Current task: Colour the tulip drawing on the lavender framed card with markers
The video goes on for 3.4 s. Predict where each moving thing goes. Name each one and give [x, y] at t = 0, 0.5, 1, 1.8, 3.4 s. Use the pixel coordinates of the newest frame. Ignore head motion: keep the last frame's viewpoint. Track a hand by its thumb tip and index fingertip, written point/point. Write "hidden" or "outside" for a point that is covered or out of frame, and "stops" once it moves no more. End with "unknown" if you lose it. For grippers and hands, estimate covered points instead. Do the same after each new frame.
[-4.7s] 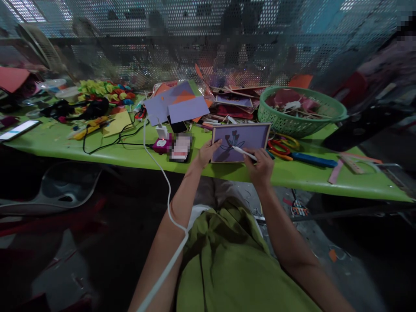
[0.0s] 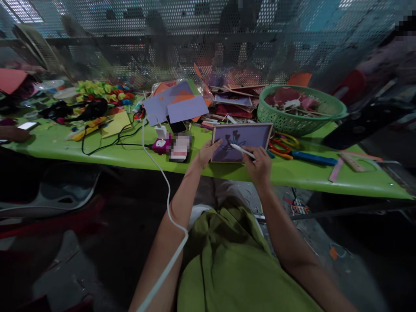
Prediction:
white marker: [243, 151] [244, 152] [257, 143] [249, 148] [246, 148]
right hand: [242, 152]/[240, 152] [243, 153]/[240, 153] [259, 148]/[257, 146] [247, 149]/[244, 148] [245, 150]/[241, 148]

